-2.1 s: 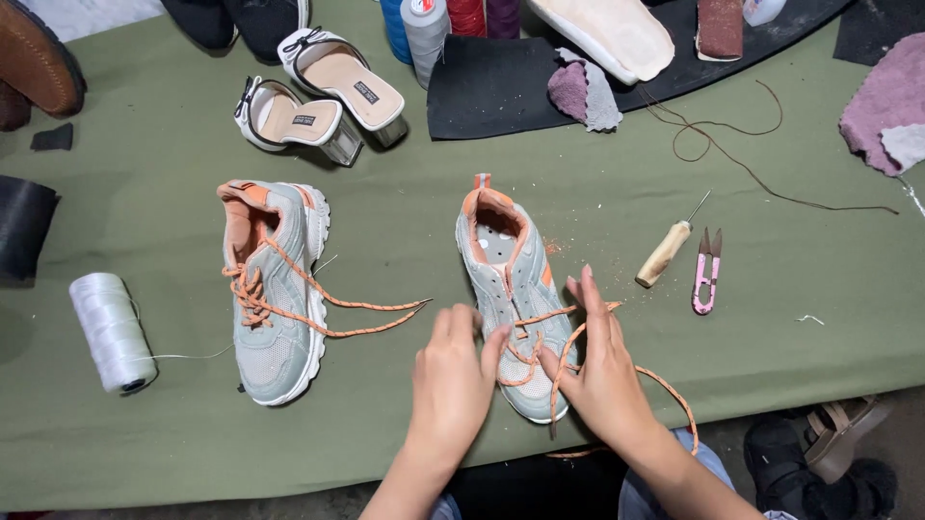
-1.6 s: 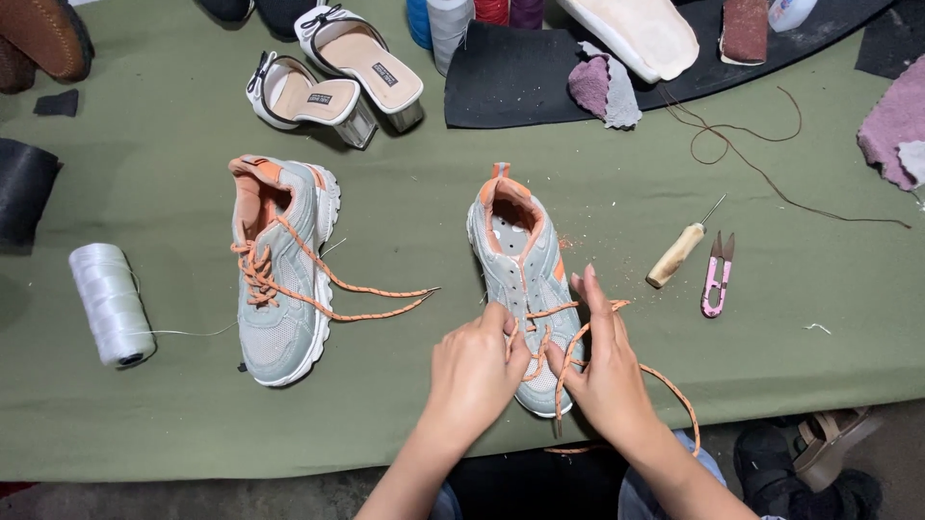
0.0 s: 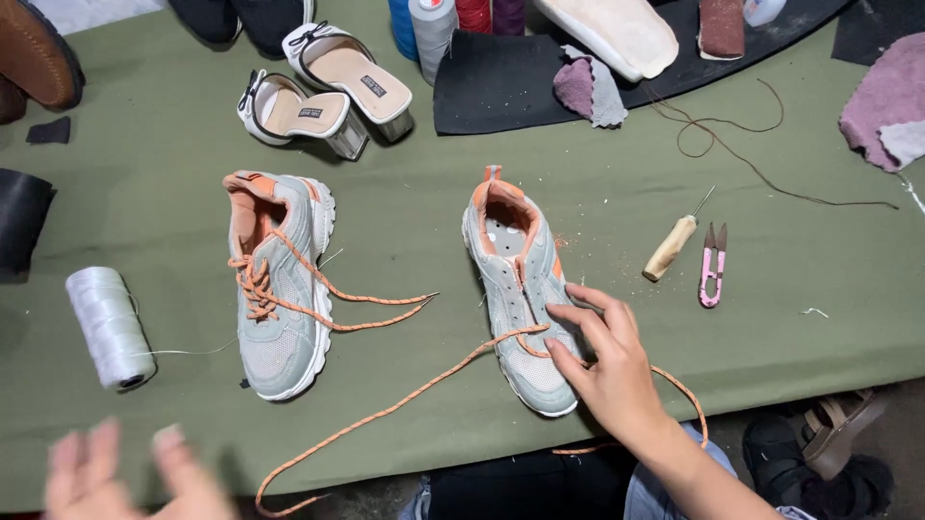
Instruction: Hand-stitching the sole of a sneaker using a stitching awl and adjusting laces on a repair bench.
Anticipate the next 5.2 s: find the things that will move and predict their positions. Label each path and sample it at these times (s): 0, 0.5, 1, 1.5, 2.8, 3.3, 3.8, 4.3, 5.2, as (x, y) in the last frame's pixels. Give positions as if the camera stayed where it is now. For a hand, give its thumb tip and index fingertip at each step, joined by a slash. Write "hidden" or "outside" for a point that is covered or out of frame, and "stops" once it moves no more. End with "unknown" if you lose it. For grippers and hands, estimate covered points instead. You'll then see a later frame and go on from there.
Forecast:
gray and orange sneaker: (523, 292) (521, 289) (528, 293) (540, 301) (492, 237) (481, 244) (507, 277) (527, 268) (548, 277)
orange shoelace: (499, 339) (526, 337) (530, 286) (533, 232) stops
right hand: (549, 341)/(551, 309) (550, 338)/(558, 338) unknown

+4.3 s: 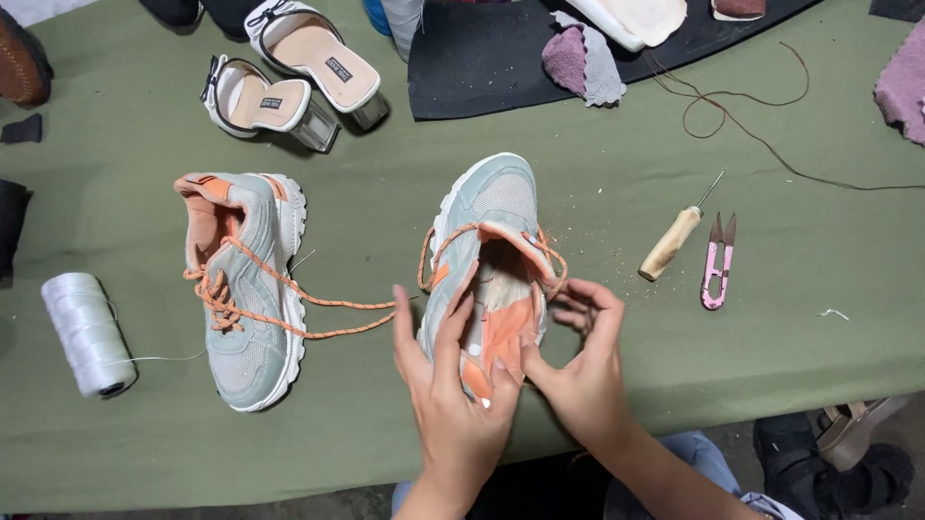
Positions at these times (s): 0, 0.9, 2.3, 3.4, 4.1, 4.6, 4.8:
gray and orange sneaker: (487, 274) (511, 283) (505, 277) (462, 266) (512, 345) (523, 344) (524, 341)
orange shoelace: (465, 230) (465, 230) (465, 230) (497, 240) (522, 338) (531, 333) (535, 328)
left hand: (498, 360)/(470, 302) (521, 391)/(510, 307) (509, 373)/(495, 297) (459, 298)/(413, 344) (511, 386)/(470, 437) (520, 395)/(498, 437) (517, 390)/(505, 392)
right hand: (527, 336)/(567, 290) (520, 315)/(484, 285) (529, 275)/(533, 293) (530, 407)/(523, 358) (546, 384)/(549, 376) (562, 382)/(560, 383) (564, 391)/(573, 373)

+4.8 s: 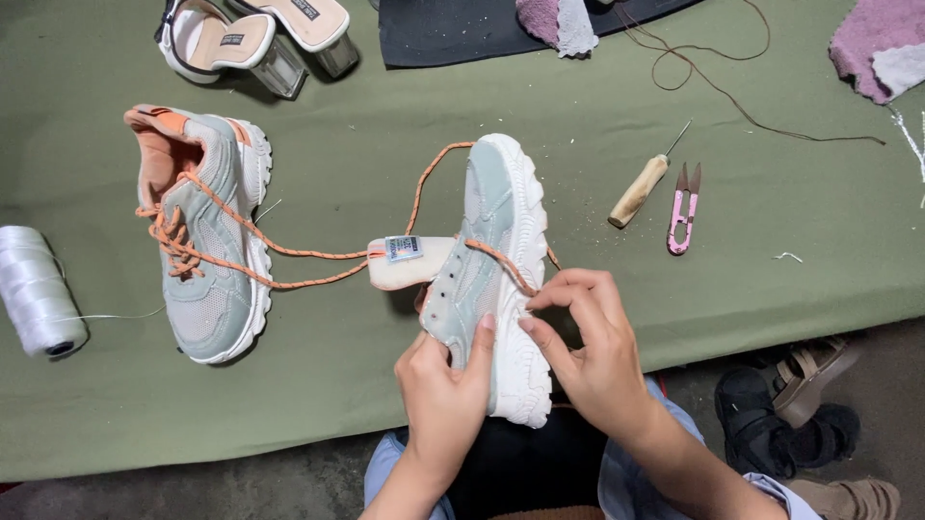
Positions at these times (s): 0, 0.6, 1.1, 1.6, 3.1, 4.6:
gray and orange sneaker: (491, 277) (471, 284) (468, 265) (461, 266) (468, 269) (466, 260)
orange shoelace: (502, 259) (435, 338) stops
pink thread snips: (682, 211) (683, 211) (707, 210) (710, 217) stops
large purple cloth: (879, 48) (879, 48) (879, 48) (879, 48) outside hidden
white thread scraps: (911, 142) (911, 142) (911, 142) (911, 142) (911, 142) outside
left hand: (484, 323)/(473, 329) (464, 317)/(465, 300) (465, 282)/(468, 284) (461, 292)/(448, 258) (450, 296)/(434, 248) (447, 296)/(427, 244)
right hand: (530, 319)/(539, 302) (647, 236)/(674, 202) (704, 229)/(723, 201) (577, 196)/(602, 168) outside (917, 376)/outside

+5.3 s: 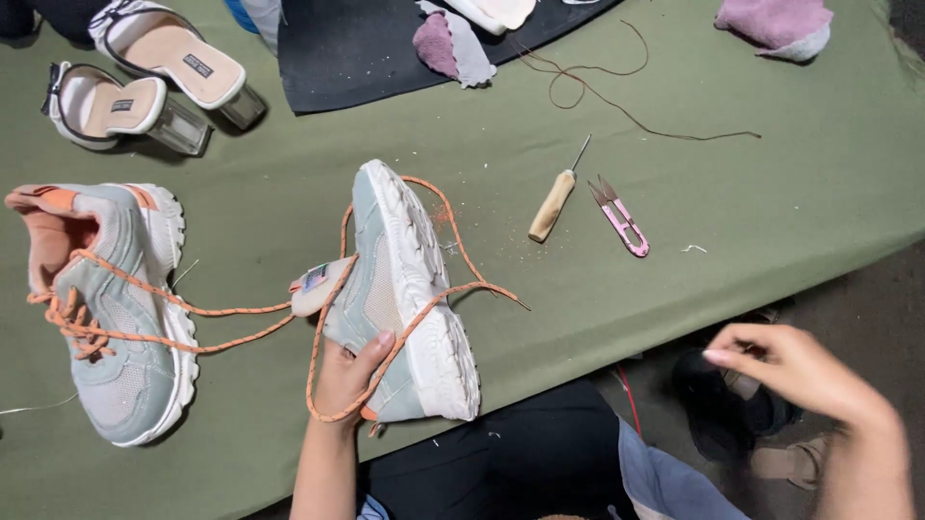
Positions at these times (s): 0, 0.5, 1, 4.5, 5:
gray and orange sneaker: (400, 296) (400, 300) (391, 304) (102, 375) (141, 340)
pink thread snips: (620, 218) (634, 193) (651, 91) (672, 99) (672, 99)
small purple and gray cloth: (452, 46) (452, 46) (452, 46) (405, 139) (793, 394)
left hand: (386, 334)/(368, 288) (391, 330)/(369, 277) (381, 333)/(363, 282) (53, 469)/(111, 440) (89, 438)/(141, 420)
right hand: (710, 359)/(714, 370) (646, 182)/(648, 175) (567, 116)/(600, 104) (415, 135)/(402, 102) (806, 418)/(802, 372)

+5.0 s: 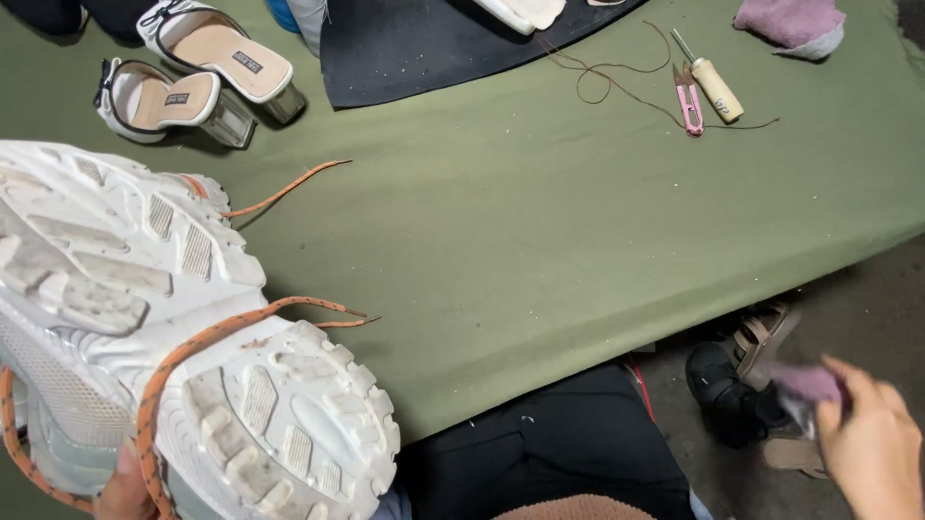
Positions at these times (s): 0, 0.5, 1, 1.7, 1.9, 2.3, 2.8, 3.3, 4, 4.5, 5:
gray and orange sneaker: (173, 339) (185, 344) (197, 349) (388, 320) (427, 292) (450, 251) stops
small purple and gray cloth: (807, 390) (492, 350) (739, 284) (715, 182) outside (607, 221) (851, 410) (829, 176) (778, 83) (743, 19) (850, 109)
large purple cloth: (789, 25) (789, 25) (789, 25) (789, 25) (789, 25) (789, 25) (789, 25) (789, 25) (789, 25) (786, 38) (860, 184)
right hand: (821, 412)/(816, 368) (518, 354)/(509, 343) (733, 306)/(768, 270) (720, 204)/(709, 165) outside (628, 242)/(598, 220) (870, 367)/(874, 366) (832, 198)/(821, 178) unknown

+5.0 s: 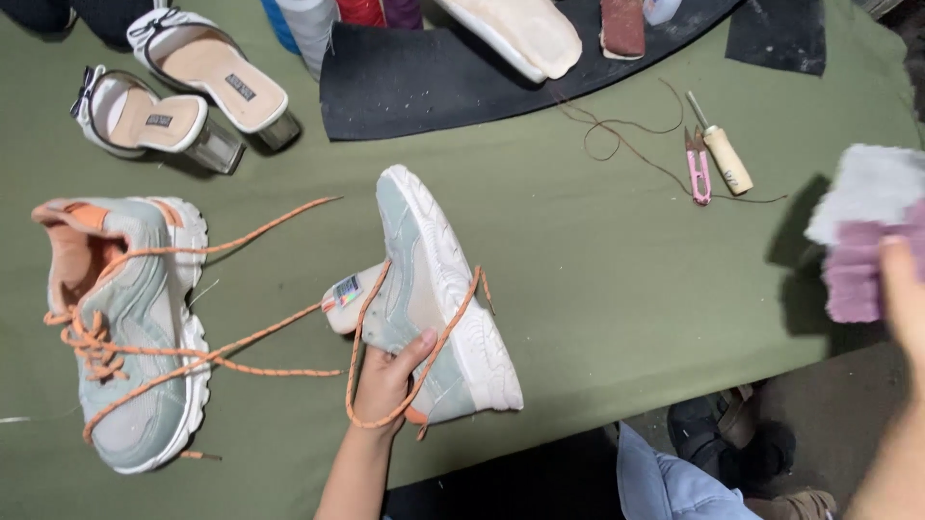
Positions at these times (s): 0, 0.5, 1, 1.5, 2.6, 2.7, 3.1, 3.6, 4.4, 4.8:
gray and orange sneaker: (437, 303) (431, 326) (428, 327) (435, 327) stops
orange shoelace: (426, 368) (426, 368) (414, 418) (346, 409) stops
wooden-handled stitching awl: (726, 156) (726, 156) (726, 156) (726, 156) (524, 315) stops
small purple and gray cloth: (867, 188) (760, 224) stops
large purple cloth: (872, 267) (793, 282) stops
left hand: (428, 333)/(415, 288) (431, 356)/(404, 298) (429, 363)/(410, 307) (434, 357)/(417, 311) (434, 350)/(413, 295) (434, 351)/(416, 297) stops
right hand: (835, 257)/(874, 239) (504, 370)/(495, 337) (449, 377)/(465, 363) (537, 335)/(529, 309) (520, 331)/(515, 303) (519, 329)/(514, 301) (524, 324)/(515, 299) (516, 322)/(510, 299) (514, 322)/(506, 304) (517, 325)/(505, 310)

